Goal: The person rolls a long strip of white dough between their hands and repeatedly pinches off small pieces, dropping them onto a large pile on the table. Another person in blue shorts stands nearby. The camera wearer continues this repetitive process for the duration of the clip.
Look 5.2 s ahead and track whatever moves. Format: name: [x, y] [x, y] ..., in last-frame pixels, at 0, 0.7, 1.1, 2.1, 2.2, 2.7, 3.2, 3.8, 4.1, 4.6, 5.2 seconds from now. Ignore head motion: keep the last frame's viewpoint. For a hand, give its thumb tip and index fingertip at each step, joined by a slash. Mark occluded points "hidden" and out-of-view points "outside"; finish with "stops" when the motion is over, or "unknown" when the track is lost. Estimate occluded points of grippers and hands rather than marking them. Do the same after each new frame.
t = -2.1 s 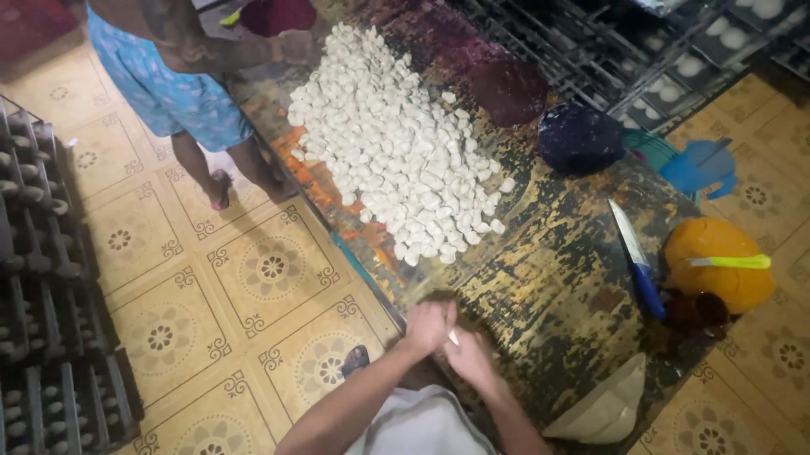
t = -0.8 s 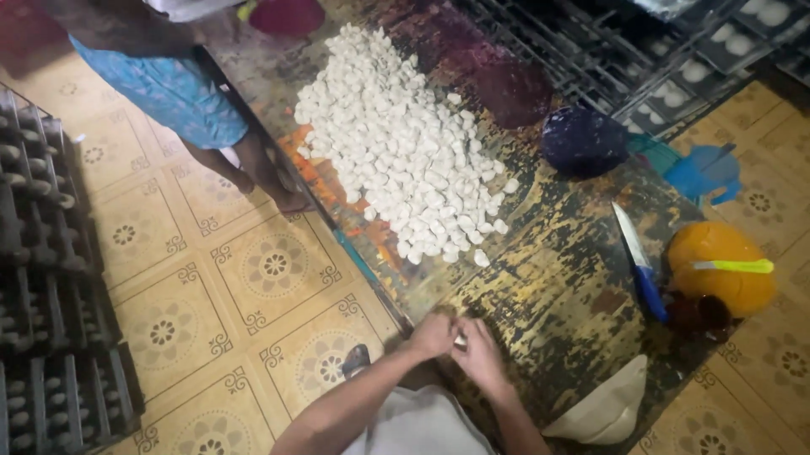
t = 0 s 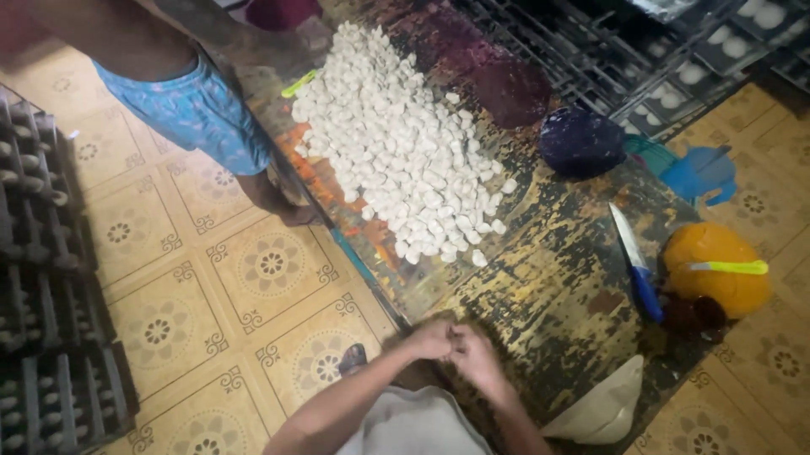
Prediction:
short white dough strip: [456, 344] [481, 312] [460, 342] [454, 340] [452, 339] [483, 303] hidden hidden hidden hidden hidden
long white dough strip: [595, 401] [595, 401] [595, 401] [595, 401] [595, 401] [595, 401] [595, 401] [581, 397] [573, 395] [482, 353] [494, 358]
tapered white dough piece: [613, 421] [613, 421] [613, 421] [613, 421] [613, 421] [613, 421] [613, 421] [615, 415] [617, 413] [622, 397] [622, 397]
left hand: [458, 340]/[457, 345] [463, 302]/[466, 283] [460, 333]/[457, 343] [454, 318]/[448, 342] [451, 328]/[446, 341] [460, 276]/[454, 254] [548, 414]/[536, 405] [616, 395]/[616, 375] [557, 372]/[557, 343] [484, 374]/[491, 346] [484, 357]/[491, 317]
right hand: [452, 354]/[452, 333] [462, 320]/[473, 302] [450, 349]/[452, 341] [447, 331]/[450, 341] [448, 326]/[451, 343] [471, 295]/[470, 304] [596, 446]/[600, 436] [642, 410]/[653, 399] [612, 409]/[624, 407] [477, 367]/[488, 349] [503, 380]/[523, 353]

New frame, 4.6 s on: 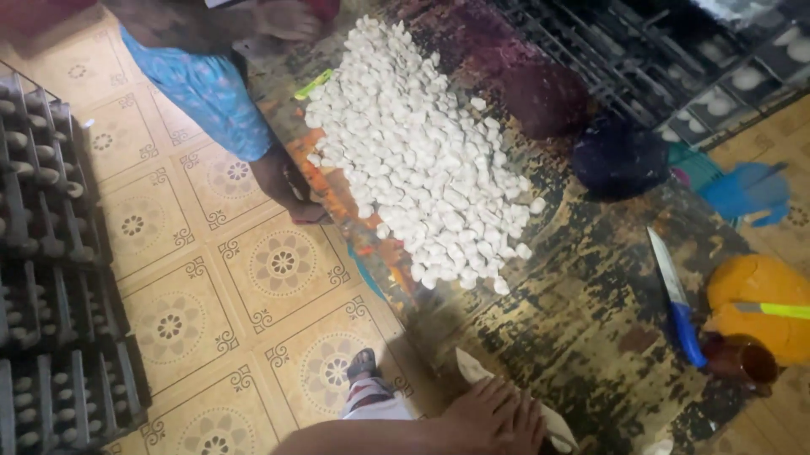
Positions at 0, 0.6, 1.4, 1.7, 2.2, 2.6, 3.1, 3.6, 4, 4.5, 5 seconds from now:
long white dough strip: [513, 398] [525, 402] [483, 395] [504, 419] [522, 437] [542, 449] [529, 441] [546, 441] [529, 431] [531, 422] [533, 414]
left hand: [517, 431]/[524, 395] [515, 407]/[524, 362] [440, 367]/[448, 371] [455, 368]/[456, 379] [460, 364]/[453, 396] [478, 325]/[469, 296] [463, 374]/[459, 391] [486, 384]/[491, 344] [471, 355]/[460, 379] [480, 383]/[472, 383] [487, 330]/[483, 336]
right hand: [505, 410]/[517, 391] [531, 421]/[554, 394] unknown

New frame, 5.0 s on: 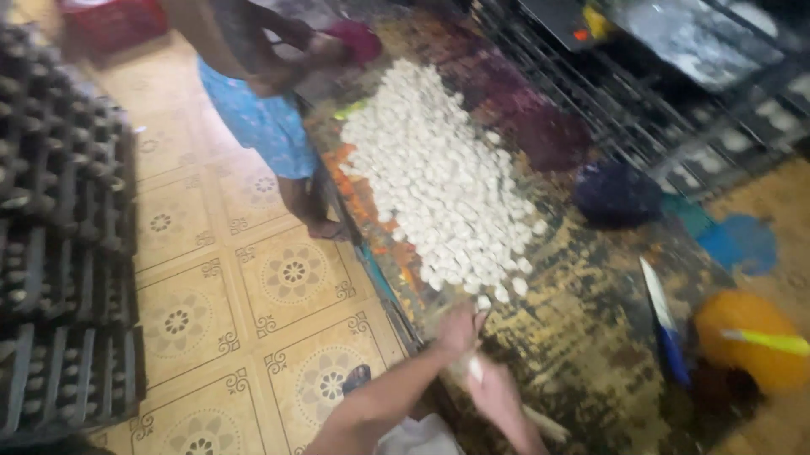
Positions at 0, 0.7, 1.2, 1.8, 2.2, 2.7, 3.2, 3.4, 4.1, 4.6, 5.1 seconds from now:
long white dough strip: [521, 407] [520, 416] [508, 409] [518, 416] [498, 403] [475, 377] [500, 353] [479, 377] [481, 361] [470, 376] [471, 379]
left hand: [483, 319]/[479, 324] [475, 331]/[467, 353] [469, 350]/[458, 373] [476, 361]/[481, 356] [466, 339]/[462, 362] [469, 368]/[468, 364] [493, 322]/[489, 300] [470, 366]/[475, 365] [478, 358]/[480, 357] [467, 335]/[466, 360] [469, 362]/[463, 379]
right hand: [477, 374]/[478, 370] [467, 384]/[468, 381] [455, 379]/[464, 358] [476, 368]/[485, 335] [460, 377]/[460, 375] [460, 374]/[471, 352] [482, 353]/[490, 342] [466, 380]/[473, 360] [475, 369]/[483, 353] [465, 382]/[464, 381] [461, 382]/[465, 367]

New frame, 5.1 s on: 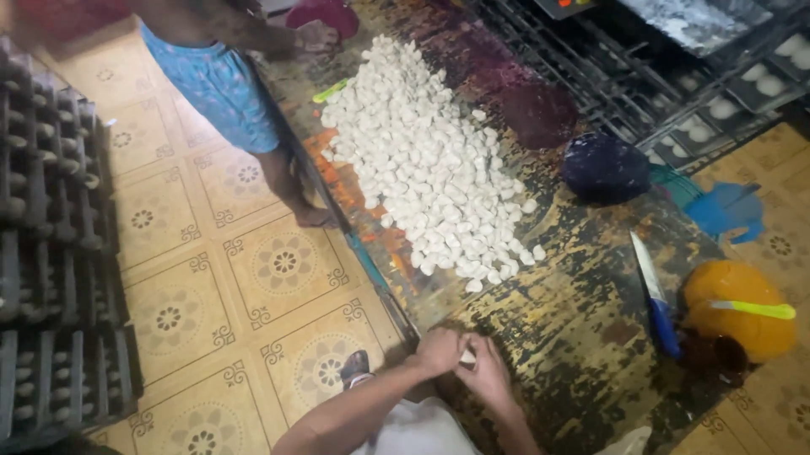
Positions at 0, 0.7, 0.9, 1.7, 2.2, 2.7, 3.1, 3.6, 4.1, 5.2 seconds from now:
long white dough strip: [467, 356] [468, 349] [467, 351] [467, 353] [477, 329] [461, 360] [483, 334] [466, 373] [465, 358] hidden
left hand: [465, 340]/[459, 357] [470, 351]/[470, 353] [473, 334]/[464, 358] [469, 331]/[462, 347] [479, 281]/[476, 262] [469, 333]/[453, 358] [486, 292]/[480, 314] [465, 350]/[461, 364] [469, 355]/[469, 357] [474, 314]/[472, 307]
right hand: [457, 359]/[461, 344] [461, 361]/[468, 331] [465, 339]/[461, 355] [455, 360]/[454, 359] [460, 335]/[467, 327] [454, 342]/[450, 361] [478, 348]/[479, 350] [457, 372]/[458, 381] [457, 363]/[464, 347] [521, 374]/[510, 359]

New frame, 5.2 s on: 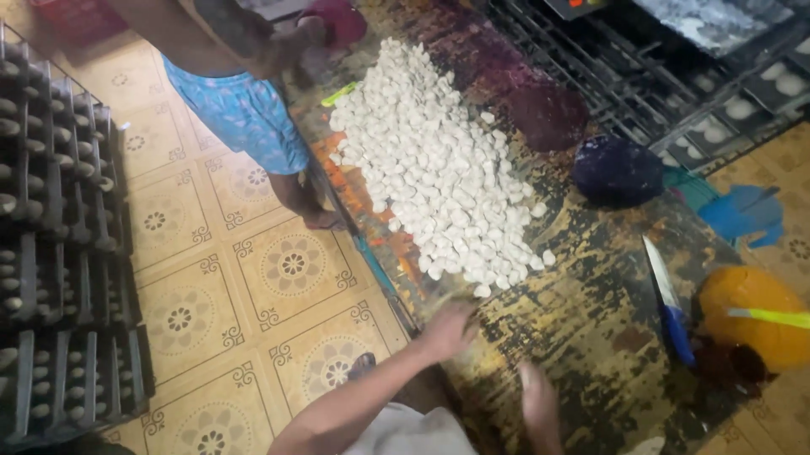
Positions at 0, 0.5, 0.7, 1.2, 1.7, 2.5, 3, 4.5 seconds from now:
tapered white dough piece: [647, 446] [646, 451] [646, 452] [609, 374] [498, 334] [525, 324] [534, 331] [484, 380]
left hand: [481, 318]/[479, 310] [459, 356]/[461, 321] [459, 356]/[463, 324] [486, 364]/[489, 328] [451, 347]/[460, 326] [544, 335]/[537, 305] [528, 343]/[525, 316] [454, 321]/[450, 346]

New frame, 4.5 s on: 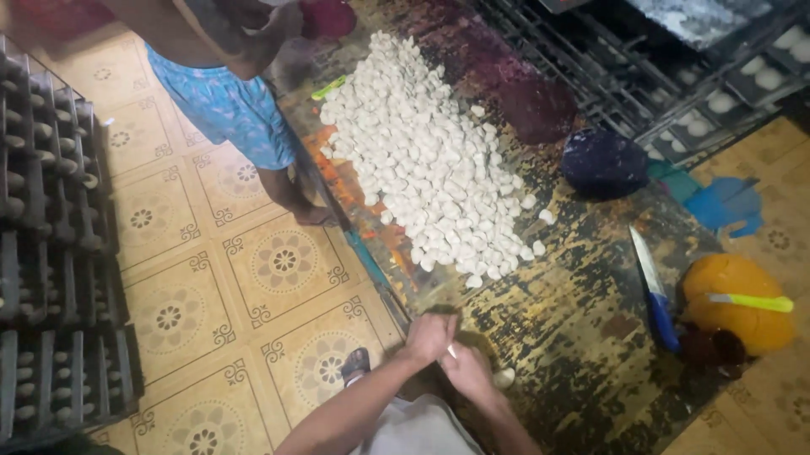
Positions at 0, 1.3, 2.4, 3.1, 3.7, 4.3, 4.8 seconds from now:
tapered white dough piece: [481, 367] [455, 346] [463, 348] [464, 358] [486, 326] [462, 349] [457, 358]
left hand: [451, 313]/[448, 338] [458, 346]/[462, 337] [465, 322]/[457, 347] [469, 341]/[463, 353] [477, 316]/[480, 281] [458, 332]/[461, 342] [452, 364]/[467, 353]
right hand: [446, 350]/[448, 360] [449, 349]/[453, 329] [460, 331]/[459, 342] [453, 358]/[458, 350] [468, 332]/[479, 314] [460, 354]/[458, 356] [454, 364]/[457, 349]

